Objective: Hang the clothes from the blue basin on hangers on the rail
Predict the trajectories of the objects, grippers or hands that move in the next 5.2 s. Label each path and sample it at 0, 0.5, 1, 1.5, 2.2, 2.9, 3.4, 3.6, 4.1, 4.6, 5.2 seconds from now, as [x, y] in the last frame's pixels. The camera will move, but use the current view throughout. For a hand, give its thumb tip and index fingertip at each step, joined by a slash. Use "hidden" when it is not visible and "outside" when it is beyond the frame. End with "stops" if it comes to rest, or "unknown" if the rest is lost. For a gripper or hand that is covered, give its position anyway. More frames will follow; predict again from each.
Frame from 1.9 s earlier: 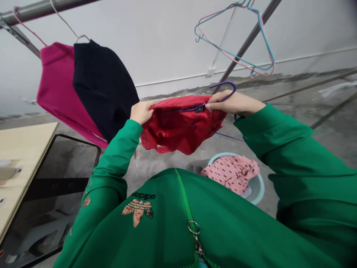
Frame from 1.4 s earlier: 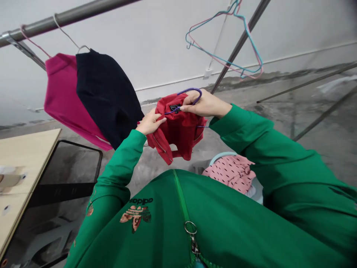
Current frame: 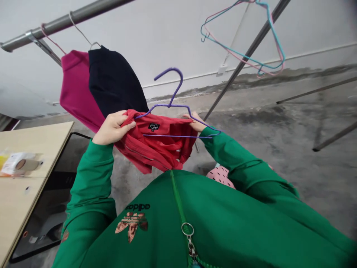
red collared shirt: [159, 145] [168, 130] [164, 128] [169, 130] [179, 128] [184, 130] [182, 127] [180, 126] [185, 123] [185, 129] [179, 120]
purple hanger: [170, 112] [165, 105] [166, 96] [166, 101] [179, 104] [189, 100] [184, 100] [177, 97] [185, 86] [183, 90] [154, 54]
left hand: [136, 123]/[131, 130] [139, 121]/[140, 122] [138, 113]/[134, 118] [137, 116]/[133, 121] [140, 126]/[137, 116] [139, 117]/[141, 113] [146, 113]/[145, 113] [141, 110]/[141, 110] [133, 116]/[136, 115] [127, 110]/[131, 112] [139, 139]/[141, 138]

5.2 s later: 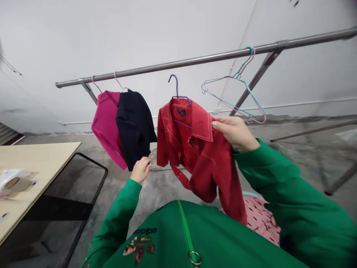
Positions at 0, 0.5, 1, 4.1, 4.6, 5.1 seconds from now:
red collared shirt: [195, 149] [168, 141] [149, 136] [183, 119] stops
purple hanger: [178, 100] [159, 91] [145, 85] stops
pink sweater with black dashes: [261, 219] [261, 219] [261, 219] [155, 156] [154, 156] [179, 162]
left hand: [150, 164]/[152, 163] [147, 181]/[149, 183] [156, 180]/[158, 182] unknown

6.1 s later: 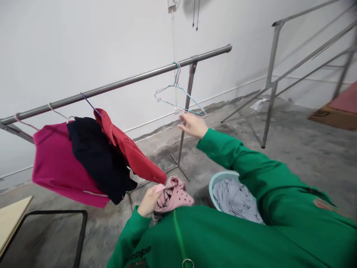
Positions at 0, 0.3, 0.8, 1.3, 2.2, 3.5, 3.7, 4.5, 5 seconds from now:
pink sweater with black dashes: [173, 196] [164, 203] [166, 201] [179, 194] [178, 183] [183, 176] [185, 173] [191, 181] [174, 175]
light blue hanger: [180, 99] [176, 96] [178, 92] [190, 166] [202, 160] [207, 169] [208, 170] [201, 164] [186, 160]
left hand: [165, 188]/[165, 192] [164, 189]/[164, 195] [166, 187]/[165, 194] [184, 181]/[178, 191] [168, 164]/[172, 166] [173, 167]/[171, 160] [161, 160]/[156, 153] [186, 167]/[184, 167] [171, 161]/[170, 163]
right hand: [178, 129]/[178, 123] [194, 100]/[194, 99] [194, 95]/[197, 98] [192, 178]/[191, 169] [206, 157]/[212, 163] unknown

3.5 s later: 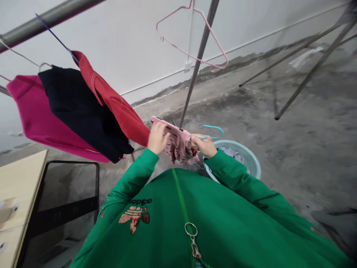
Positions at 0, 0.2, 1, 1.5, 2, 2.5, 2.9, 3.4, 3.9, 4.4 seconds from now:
pink sweater with black dashes: [177, 141] [179, 139] [184, 146] [168, 140] [158, 144] [161, 141] [163, 137] [170, 139] [168, 135] [164, 134]
light blue hanger: [204, 135] [205, 136] [199, 129] [184, 124] [149, 126] [146, 122] [150, 123] [162, 115] [152, 110] [134, 109]
left hand: [168, 132]/[167, 124] [156, 124]/[151, 117] [181, 133]/[179, 133] [164, 125]/[163, 128] [136, 129]/[136, 130] [131, 127]/[133, 127] [138, 129]/[140, 129] [131, 134]/[134, 134] [132, 125]/[134, 127] [117, 124]/[120, 126]

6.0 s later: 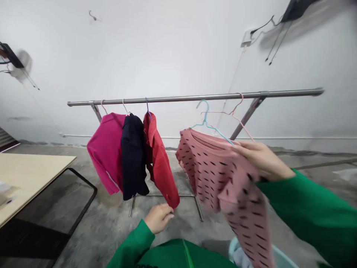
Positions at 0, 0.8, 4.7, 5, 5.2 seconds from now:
pink sweater with black dashes: hidden [172, 157] [178, 146] stops
light grey garment: [243, 257] [243, 257] [178, 208] [210, 197] [222, 193]
left hand: [171, 216]/[174, 217] [163, 223]/[165, 225] [150, 167]/[151, 166] [168, 241]/[164, 233] [178, 235]/[173, 229]

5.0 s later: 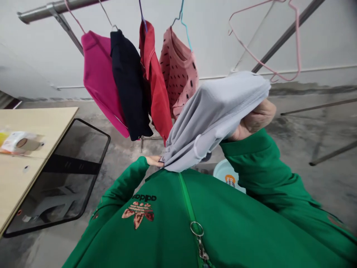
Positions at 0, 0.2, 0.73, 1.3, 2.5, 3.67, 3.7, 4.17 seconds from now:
light grey garment: [212, 119] [228, 114] [220, 122] [188, 134] [203, 109] [237, 116] [237, 118] [254, 117]
pink hanger: [268, 39] [268, 39] [268, 39] [268, 39] [264, 101] [286, 115] [291, 113] [318, 116]
left hand: [169, 161]/[166, 157] [176, 158]/[173, 155] [151, 103]/[152, 102] [150, 112]/[153, 112] [199, 79]/[200, 78] [203, 77]/[206, 65] [200, 77]/[202, 68] [210, 69]/[212, 70]
right hand: [243, 86]/[216, 88] [269, 75]/[234, 80] [323, 91]/[303, 91] [247, 129]/[234, 127] [284, 96]/[282, 94] [307, 101]/[311, 110] [318, 97]/[321, 107] [350, 101]/[346, 114]

